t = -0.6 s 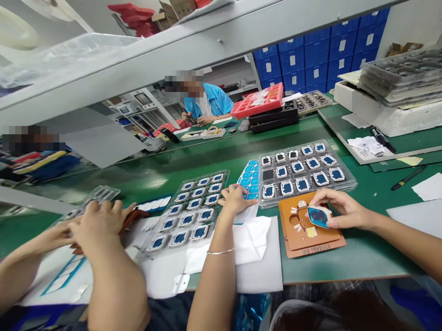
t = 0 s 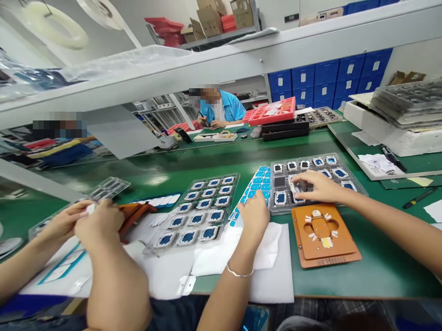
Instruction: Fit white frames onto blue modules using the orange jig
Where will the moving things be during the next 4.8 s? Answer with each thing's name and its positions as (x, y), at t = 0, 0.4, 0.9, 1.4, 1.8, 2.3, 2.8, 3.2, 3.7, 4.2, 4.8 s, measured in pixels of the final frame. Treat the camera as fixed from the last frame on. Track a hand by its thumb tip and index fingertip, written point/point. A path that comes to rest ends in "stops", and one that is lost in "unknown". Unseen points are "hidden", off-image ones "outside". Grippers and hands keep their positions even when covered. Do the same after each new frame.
white-framed blue module: (298, 188) (279, 181) stops
white plastic frame: (305, 165) (306, 165) (307, 165) (329, 206) (331, 211) (334, 211) (334, 214) (331, 217) (323, 221) stops
blue module: hidden hidden (313, 223) (314, 223) (314, 216) (317, 221) (323, 228) (322, 227) stops
left hand: (259, 206)/(261, 200) (279, 202)/(284, 202) (324, 248)/(324, 230) (321, 248)/(320, 228) (318, 248)/(322, 216) (317, 249)/(325, 228) (324, 256)/(326, 231) (318, 235)/(317, 229) (321, 238)/(317, 214) (322, 240)/(321, 218) (325, 241)/(315, 212)
right hand: (295, 196)/(290, 184) (291, 164)/(289, 163) (305, 168)/(301, 164) (334, 207)/(329, 205) (334, 222)/(334, 223) (337, 221)/(330, 207) (339, 226)/(332, 215) (334, 230)/(328, 216) (327, 237)/(324, 224) (327, 237)/(322, 223) (327, 233)/(323, 217)

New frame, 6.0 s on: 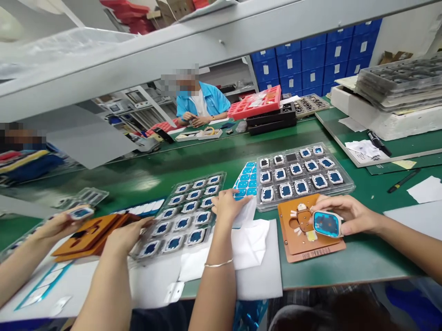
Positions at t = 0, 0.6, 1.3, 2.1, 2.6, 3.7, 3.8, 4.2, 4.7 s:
white plastic frame: (327, 223) (328, 230) (327, 230) (309, 172) (291, 156) stops
blue module: (327, 223) (328, 230) (326, 230) (309, 172) (291, 156) stops
white plastic frame: (279, 160) (279, 160) (279, 160) (279, 160) (279, 160) (312, 200) (316, 206) (311, 206) (309, 213)
blue module: hidden hidden hidden hidden (304, 219) (310, 223) (311, 225) (307, 223) (307, 222)
left hand: (250, 196)/(239, 194) (242, 204)/(235, 199) (241, 206)/(234, 200) (301, 226)/(309, 224) (314, 251)/(314, 232) (314, 244)/(313, 228) (313, 246)/(313, 229) (310, 244)/(312, 227) (305, 232)/(300, 213)
right hand: (343, 237)/(313, 214) (341, 243)/(314, 218) (343, 242)/(314, 218) (308, 180)/(309, 165) (289, 161)/(289, 160) unknown

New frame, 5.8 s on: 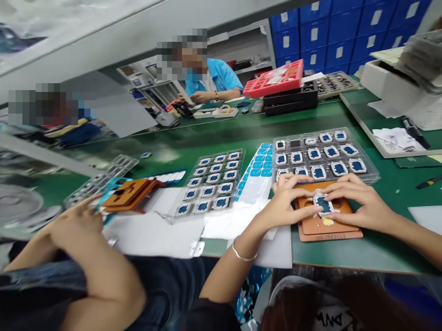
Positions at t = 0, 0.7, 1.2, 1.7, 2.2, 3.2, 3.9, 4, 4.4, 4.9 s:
white plastic frame: (323, 202) (331, 203) (333, 205) (331, 203) (316, 162) (294, 142) stops
blue module: (323, 204) (331, 203) (334, 205) (331, 203) (316, 162) (294, 142) stops
white plastic frame: (280, 144) (280, 144) (280, 144) (280, 144) (280, 144) (280, 144) (280, 144) (280, 144) (279, 142) (295, 144)
left hand: (320, 213)/(318, 200) (234, 235)/(249, 227) (224, 267)/(240, 246) (306, 186)/(308, 188) (276, 169)/(274, 164) (265, 177)/(260, 170) (267, 177)/(260, 172) (268, 177)/(261, 173) (269, 179)/(261, 172) (265, 175)/(265, 170)
right hand: (328, 212)/(325, 203) (334, 210)/(332, 199) (336, 211)/(333, 200) (336, 213)/(334, 203) (318, 172)/(317, 164) (311, 141)/(313, 139) (292, 144)/(292, 144) (290, 143)/(288, 142) (280, 147)/(276, 145) (290, 147)/(290, 139)

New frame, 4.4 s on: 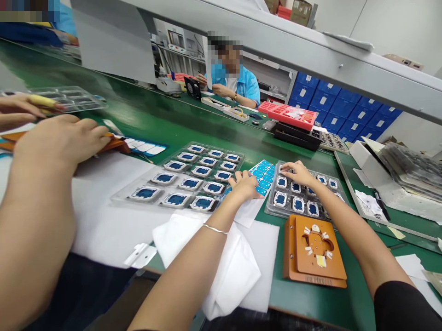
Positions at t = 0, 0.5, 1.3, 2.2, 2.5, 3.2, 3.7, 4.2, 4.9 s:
white plastic frame: (285, 168) (306, 178) (323, 227) (326, 228) (326, 233) (316, 242) (327, 243) (324, 242) hidden
left hand: (262, 198)/(256, 189) (263, 193)/(264, 189) (319, 280)/(326, 250) (316, 270)/(320, 253) (322, 253)/(320, 236) (315, 260)/(312, 235) (324, 272)/(334, 230) (328, 256)/(327, 230) (289, 167)/(284, 167)
right hand: (283, 173)/(280, 170) (303, 178)/(302, 171) (330, 236)/(326, 234) (330, 238)/(328, 234) (330, 246)/(329, 237) (321, 258)/(323, 254) (331, 260)/(328, 232) (332, 256)/(321, 234) (353, 209)/(348, 206)

